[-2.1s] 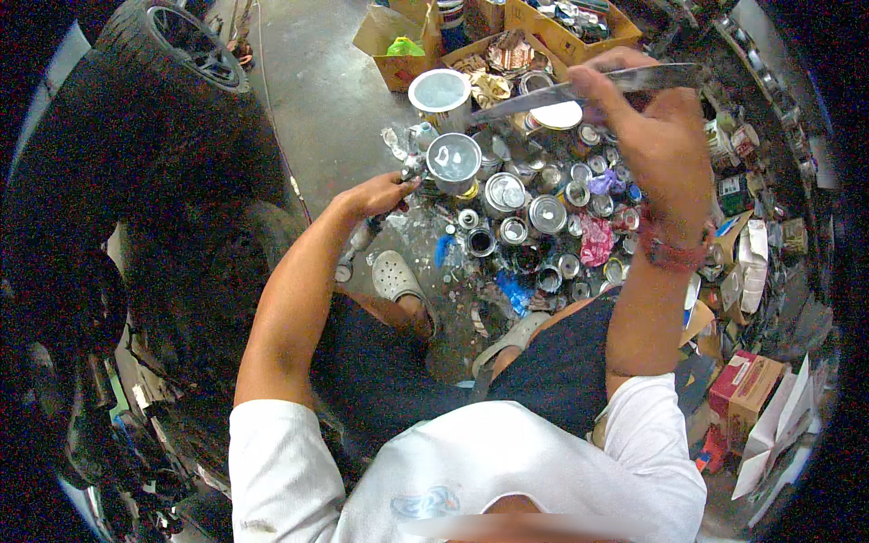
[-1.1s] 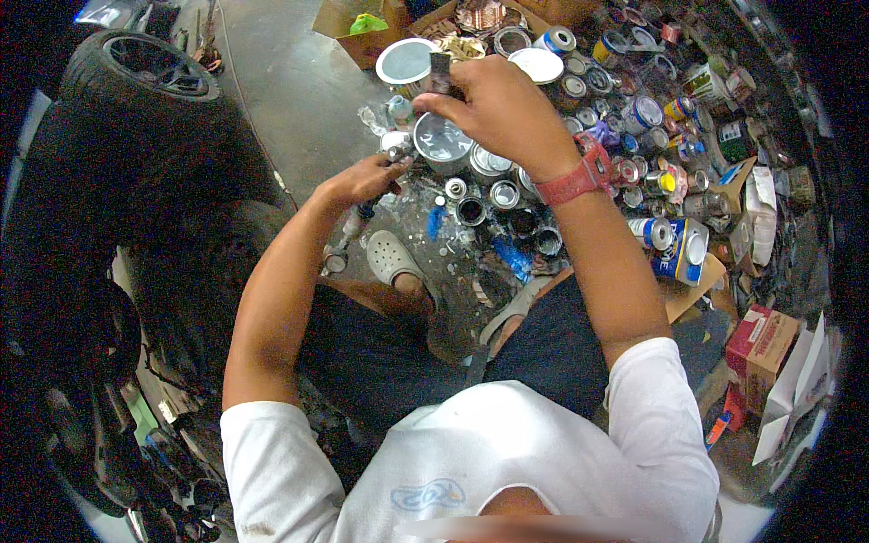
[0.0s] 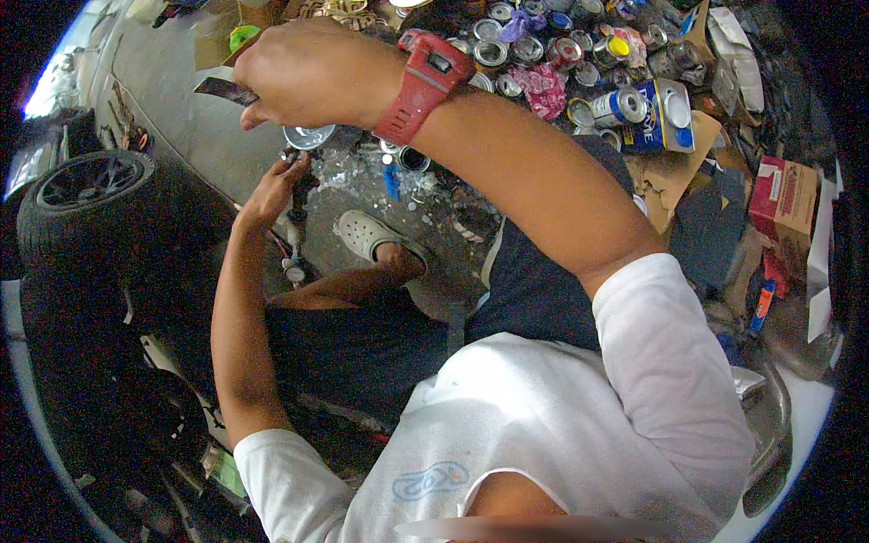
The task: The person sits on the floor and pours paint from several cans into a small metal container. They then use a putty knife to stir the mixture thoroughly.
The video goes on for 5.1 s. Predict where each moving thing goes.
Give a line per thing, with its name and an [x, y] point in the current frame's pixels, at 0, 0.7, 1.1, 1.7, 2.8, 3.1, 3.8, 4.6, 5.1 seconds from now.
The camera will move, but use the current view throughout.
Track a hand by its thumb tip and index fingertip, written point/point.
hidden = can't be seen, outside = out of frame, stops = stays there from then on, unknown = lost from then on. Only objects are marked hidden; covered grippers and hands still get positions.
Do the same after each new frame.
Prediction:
flat metal putty knife: [231, 91] [236, 88] [237, 86] [258, 85] [278, 115] hidden hidden [301, 125] [239, 100]
spray gun with metal paint cup: [306, 138] [311, 136] [320, 131] [329, 124] [335, 112] [334, 121] [327, 125] [324, 125] [309, 155]
left hand: [308, 156]/[312, 169] [308, 152]/[314, 169] [311, 149]/[316, 173] [319, 147]/[325, 163] [320, 149]/[325, 156] [315, 149]/[321, 161] [312, 150]/[319, 167] [317, 156]/[320, 178] [316, 195]/[321, 190]
right hand: [244, 116]/[257, 84] [233, 105]/[220, 77] [256, 102]/[239, 76] [264, 105]/[275, 71] [254, 116]/[278, 84] [252, 114]/[275, 85] [259, 112]/[278, 85] [263, 114]/[284, 84] [261, 136]/[275, 100]

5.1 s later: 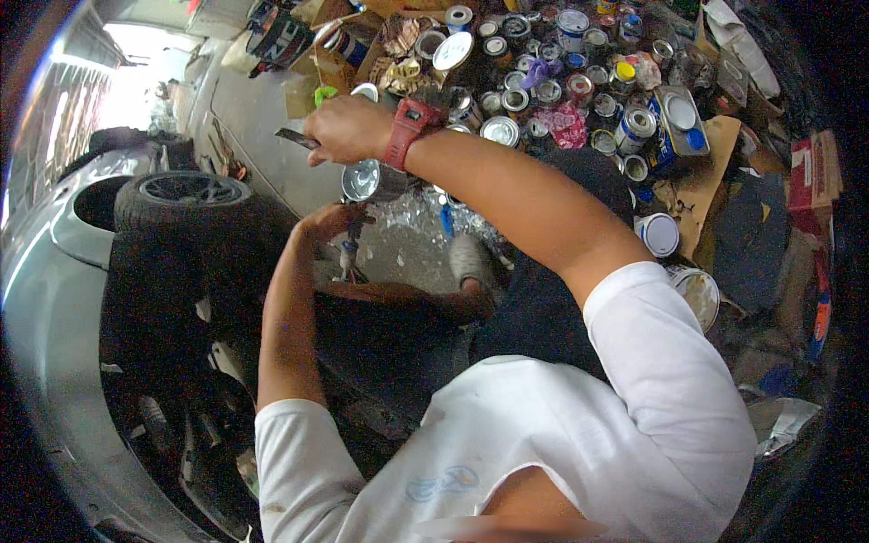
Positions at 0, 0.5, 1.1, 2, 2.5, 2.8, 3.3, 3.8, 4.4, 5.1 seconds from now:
flat metal putty knife: [299, 138] [323, 138] [308, 131] [277, 116] [281, 112] [273, 113] [312, 126] [321, 131] [328, 130] [328, 135]
spray gun with metal paint cup: [361, 185] [383, 173] [373, 167] [360, 158] [365, 152] [366, 154] [381, 162] [394, 159] stops
left hand: [366, 215]/[372, 214] [384, 199]/[391, 204] [373, 195]/[378, 199] [367, 182]/[375, 188] [373, 171]/[382, 179] [371, 176]/[383, 183] [376, 189]/[381, 198] [383, 182]/[391, 190] stops
right hand: [314, 162]/[324, 139] [319, 161]/[333, 138] [316, 157]/[331, 137] [304, 141]/[316, 120] [309, 139]/[320, 116] [303, 139]/[310, 115] [315, 146]/[326, 125] [312, 155]/[349, 132] [322, 152]/[346, 131] [320, 152]/[352, 131]

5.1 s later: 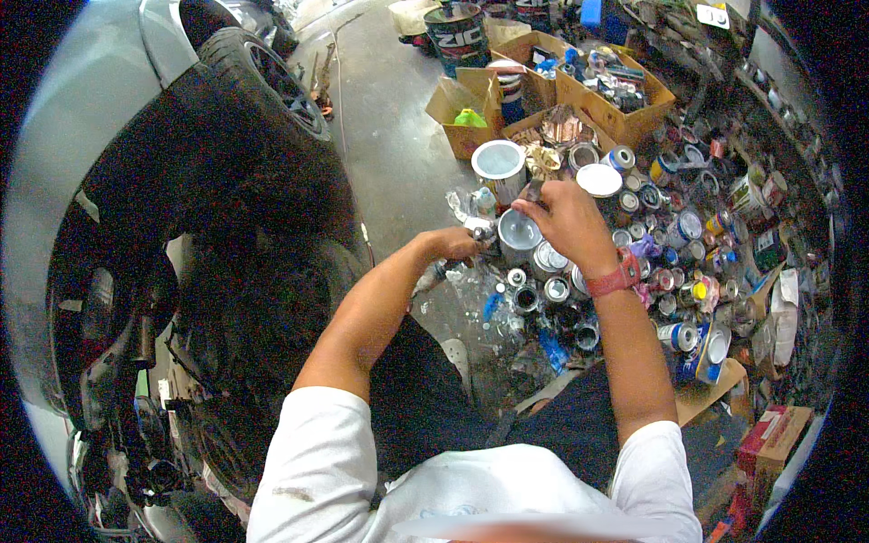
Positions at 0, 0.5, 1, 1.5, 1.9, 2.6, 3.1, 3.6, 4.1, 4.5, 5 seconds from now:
flat metal putty knife: [531, 194] [532, 190] [532, 194] [531, 196] [534, 197] [534, 198] [519, 206] [511, 210] [479, 208] [488, 209] [508, 210]
spray gun with metal paint cup: [512, 231] [509, 231] [512, 234] [512, 235] [513, 236] [512, 236] [492, 241] [470, 251] [451, 264] [457, 260] [483, 246]
left hand: [496, 245]/[486, 252] [494, 245]/[487, 247] [493, 248]/[483, 254] [491, 249]/[480, 256] [493, 249]/[485, 256] [495, 249]/[484, 257] [486, 253]/[474, 257] [467, 257]/[460, 264] [452, 270]/[451, 268] [450, 271]/[446, 276] [469, 260]/[453, 273]
right hand: [516, 203]/[548, 208] [516, 203]/[549, 212] [519, 207]/[537, 209] [516, 207]/[545, 216] [521, 209]/[545, 212] [520, 212]/[545, 219] [515, 214]/[526, 212] [513, 218]/[517, 215] [494, 223]/[497, 218] [493, 222]/[498, 219] [499, 226]/[521, 222]

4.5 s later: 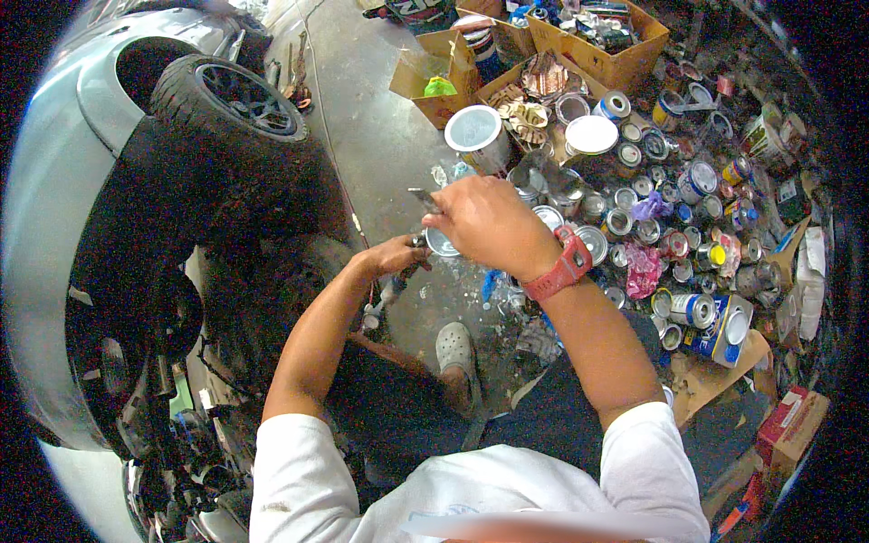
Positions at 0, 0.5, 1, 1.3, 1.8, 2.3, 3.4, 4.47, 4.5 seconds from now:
flat metal putty knife: [428, 202] [448, 201] [442, 206] [443, 205] [446, 200] [452, 196] [452, 195] stops
spray gun with metal paint cup: [436, 243] [458, 226] [464, 230] [465, 228] [465, 218] [469, 216] [469, 217] [473, 224] [473, 223]
left hand: [428, 256]/[428, 260] [444, 244]/[433, 257] [451, 248]/[446, 253] [452, 245]/[444, 250] [451, 237]/[440, 244] [452, 236]/[443, 242] [451, 235]/[440, 245] [453, 241]/[445, 250] [454, 240]/[446, 250]
right hand: [433, 217]/[443, 210] [438, 222]/[468, 211] [436, 226]/[464, 217] [440, 226]/[464, 217] [431, 218]/[467, 214] [440, 212]/[470, 208] [442, 211]/[472, 209] [449, 209]/[471, 204] [449, 209]/[471, 203]

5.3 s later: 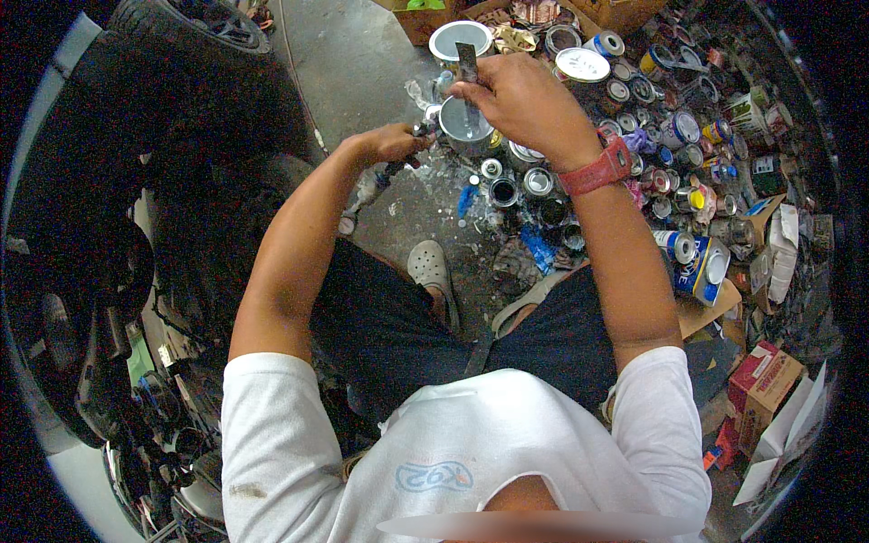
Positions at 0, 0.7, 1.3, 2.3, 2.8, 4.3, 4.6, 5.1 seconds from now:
flat metal putty knife: [468, 75] [479, 59] [488, 52] [478, 63] stops
right hand: [457, 90]/[480, 84] [464, 69]/[489, 69] [472, 60]/[496, 66] [468, 80]/[493, 78] stops

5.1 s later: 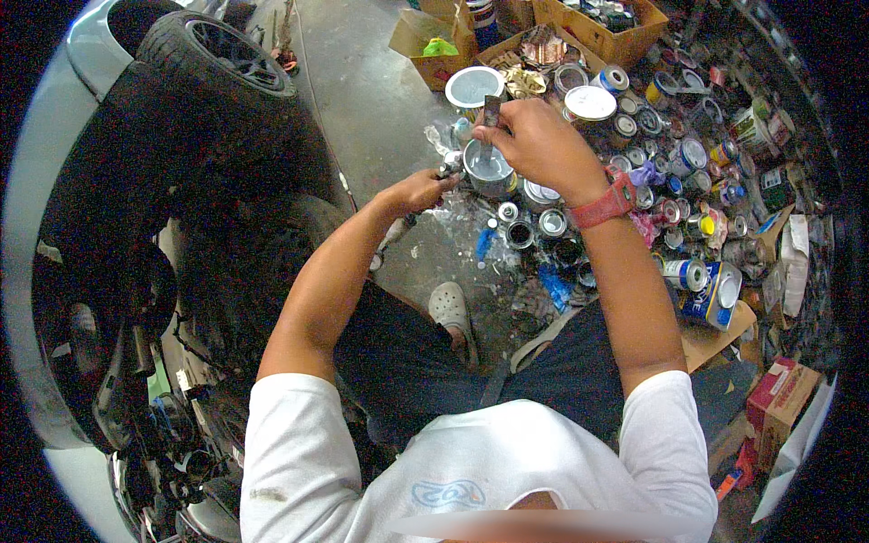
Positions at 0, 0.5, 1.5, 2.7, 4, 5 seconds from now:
flat metal putty knife: [490, 119] [491, 118] [515, 93] [491, 118] stops
right hand: [479, 131]/[508, 133] [481, 130]/[508, 128] [493, 102]/[530, 114] [481, 128]/[506, 123] [480, 139]/[499, 131] [478, 136]/[501, 127]

